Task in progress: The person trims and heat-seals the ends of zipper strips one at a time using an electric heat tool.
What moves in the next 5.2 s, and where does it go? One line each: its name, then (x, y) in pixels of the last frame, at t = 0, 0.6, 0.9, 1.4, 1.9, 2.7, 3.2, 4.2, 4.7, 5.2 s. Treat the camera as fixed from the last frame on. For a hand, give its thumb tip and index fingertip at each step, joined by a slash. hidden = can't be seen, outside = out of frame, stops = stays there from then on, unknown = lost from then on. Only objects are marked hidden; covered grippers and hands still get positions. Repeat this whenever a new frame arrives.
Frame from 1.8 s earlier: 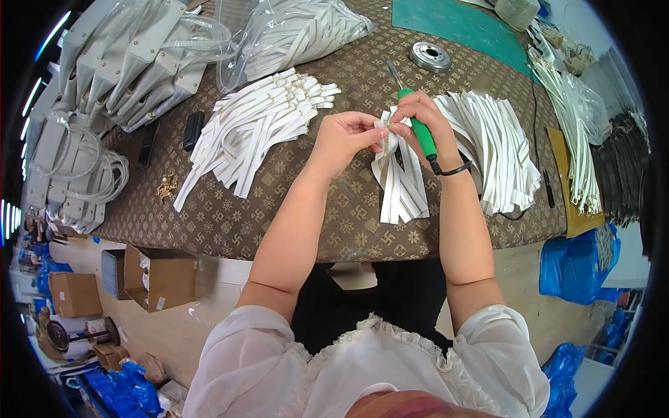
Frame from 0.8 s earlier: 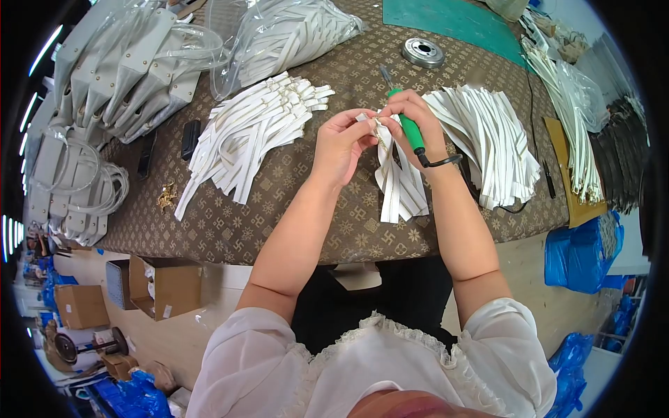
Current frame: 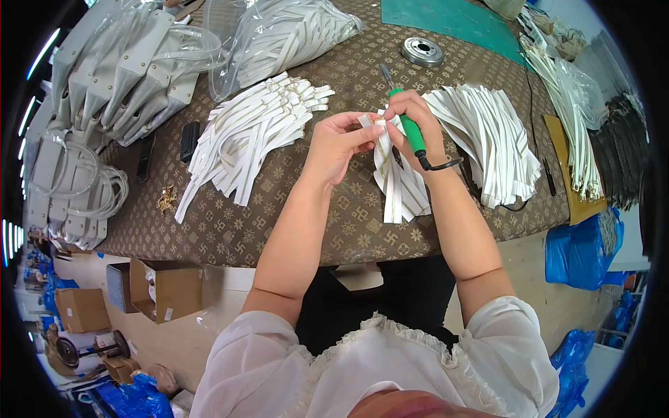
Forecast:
green-handled electric heat tool: (406, 117) (403, 121) (401, 122) (403, 121) (433, 105) (446, 113) (440, 119) stops
white zipper strip with gold teeth: (383, 164) (379, 163) (375, 163) (377, 160) (366, 151) (362, 151) stops
left hand: (376, 126)/(377, 119) (372, 121)/(373, 118) (372, 116)/(373, 114) (372, 120)/(357, 105) (347, 107)/(331, 100) (343, 107)/(329, 98) (337, 103)/(320, 98) (338, 104)/(319, 98) (334, 102)/(313, 97) (341, 104)/(317, 94)
right hand: (386, 126)/(390, 117) (380, 126)/(385, 116) (381, 123)/(384, 116) (383, 121)/(385, 118) (426, 100)/(420, 99) (485, 102)/(468, 109) (476, 110)/(463, 118) (469, 112)/(456, 119) stops

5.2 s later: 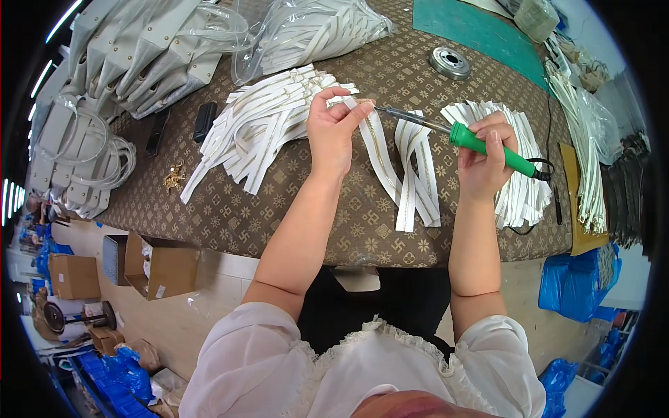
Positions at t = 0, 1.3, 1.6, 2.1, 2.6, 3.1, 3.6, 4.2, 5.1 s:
green-handled electric heat tool: (462, 136) (469, 128) (427, 132) (432, 129) (435, 128) (430, 134) (429, 134) (432, 127) (433, 129)
white zipper strip with gold teeth: (378, 156) (377, 155) (393, 168) (395, 169) (398, 167) (389, 170) (391, 171) (388, 169) (393, 169)
left hand: (368, 105)/(345, 91) (364, 101)/(345, 88) (397, 124)/(383, 102) (414, 142)/(403, 106) (402, 133)/(408, 128) (393, 130)/(397, 119) (391, 129)/(399, 120) (394, 129)/(394, 121) (403, 131)/(400, 123)
right hand: (496, 134)/(482, 138) (498, 131)/(484, 132) (414, 130)/(413, 126) (415, 133)/(416, 129) (415, 130)/(418, 128) (406, 134)/(410, 134) (405, 137)/(410, 136) (408, 130)/(414, 127) (415, 129)/(419, 127)

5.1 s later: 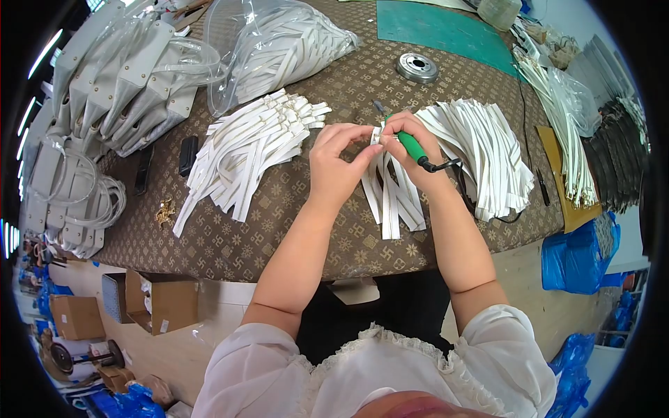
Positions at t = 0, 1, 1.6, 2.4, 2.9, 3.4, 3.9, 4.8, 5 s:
green-handled electric heat tool: (402, 137) (402, 136) (401, 138) (404, 136) (404, 138) (417, 132) (417, 130) (411, 133) (449, 110)
white zipper strip with gold teeth: (369, 181) (368, 180) (367, 180) (370, 182) (367, 185) (355, 180) (365, 143) (309, 136) (303, 133)
left hand: (374, 144)/(369, 136) (365, 138)/(364, 135) (364, 137)/(364, 132) (374, 144)/(374, 139) (369, 142)/(368, 138) (370, 148)/(368, 144) (391, 167)/(398, 163) (348, 128)/(337, 119) (342, 129)/(335, 123)
right hand: (385, 140)/(389, 137) (384, 138)/(388, 139) (383, 140)/(386, 138) (384, 140)/(391, 136) (383, 142)/(389, 137) (397, 139)/(401, 137) (398, 130)/(401, 129) (390, 127)/(388, 122) (467, 97)/(445, 95)

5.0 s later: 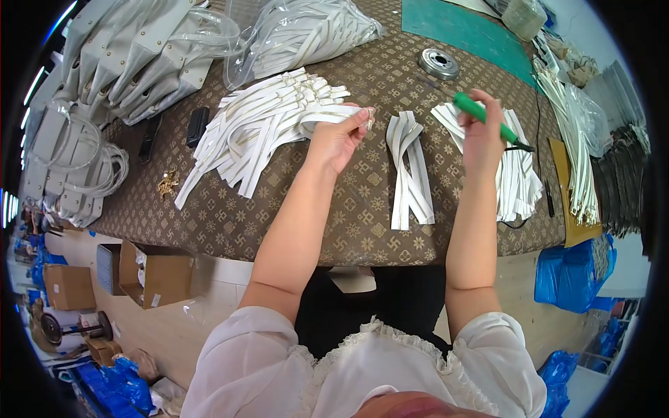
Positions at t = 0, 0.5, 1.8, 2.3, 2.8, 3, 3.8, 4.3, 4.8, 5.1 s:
green-handled electric heat tool: (473, 109) (466, 132) (471, 118) (465, 120) (466, 122) (469, 121) (473, 120) (483, 114) stops
white zipper strip with gold teeth: (323, 113) (357, 124) (335, 114) (334, 135) (331, 143) (335, 141) (334, 139) (214, 104) hidden hidden
left hand: (363, 113)/(356, 107) (396, 161)/(391, 147) (382, 125)/(363, 102) (388, 127)/(374, 125) (387, 129)/(374, 128) (385, 128)/(372, 127) (376, 128)/(364, 124) (262, 61)/(241, 59) (411, 129)/(392, 122) (417, 147)/(402, 129)
right hand: (491, 98)/(470, 93) (481, 103)/(472, 115) (494, 100)/(488, 107) (492, 102)/(484, 111) (494, 102)/(488, 112) (495, 103)/(490, 112) (498, 103)/(492, 110) (506, 103)/(499, 109) stops

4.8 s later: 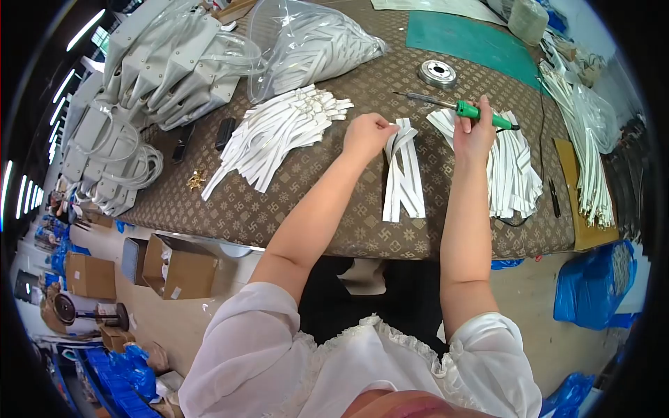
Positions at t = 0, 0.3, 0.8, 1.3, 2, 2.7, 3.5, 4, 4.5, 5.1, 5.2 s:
green-handled electric heat tool: (462, 109) (459, 109) (413, 117) (402, 127) (399, 127) stops
white zipper strip with gold teeth: (393, 173) (393, 173) (384, 162) (367, 179) (368, 180) (367, 183) (379, 171) stops
left hand: (398, 130)/(384, 126) (409, 148)/(395, 133) (380, 141)/(382, 121) (372, 145)/(369, 135) (374, 139)/(369, 136) (379, 141)/(374, 138) (373, 129)/(375, 126) (368, 126)/(369, 122) (371, 130)/(371, 127) stops
right hand: (487, 99)/(478, 104) (484, 98)/(474, 103) (397, 121)/(394, 100) (387, 128)/(389, 126) (385, 130)/(389, 129) (382, 133)/(388, 129) (380, 128)/(383, 123) (382, 130)/(383, 123) (386, 130)/(384, 122) (380, 129)/(383, 124) (381, 130)/(383, 125)

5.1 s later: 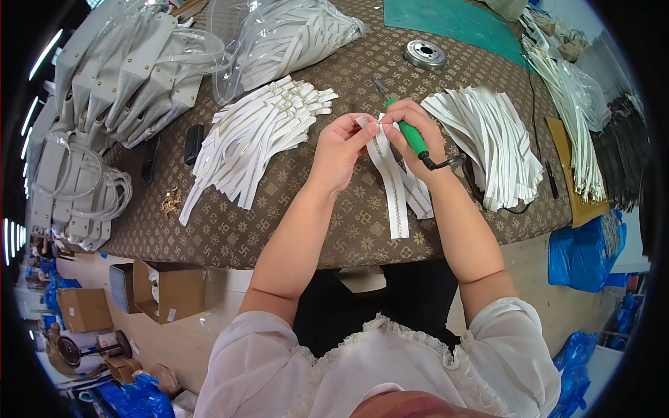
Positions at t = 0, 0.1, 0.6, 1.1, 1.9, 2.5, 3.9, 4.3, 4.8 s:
green-handled electric heat tool: (405, 126) (405, 125) (404, 125) (440, 108) (446, 116) (444, 119) stops
white zipper strip with gold teeth: (391, 176) (390, 176) (389, 174) (378, 166) (373, 164) (371, 159) stops
left hand: (373, 124)/(376, 123) (376, 125)/(377, 123) (379, 125)/(371, 113) (352, 114)/(335, 107) (346, 113)/(332, 106) (341, 110)/(324, 106) (344, 111)/(322, 101) stops
right hand: (386, 129)/(389, 123) (386, 129)/(388, 123) (386, 128)/(389, 123) (442, 100)/(432, 102) (485, 103)/(469, 113) (483, 110)/(468, 120) (475, 110)/(460, 122) unknown

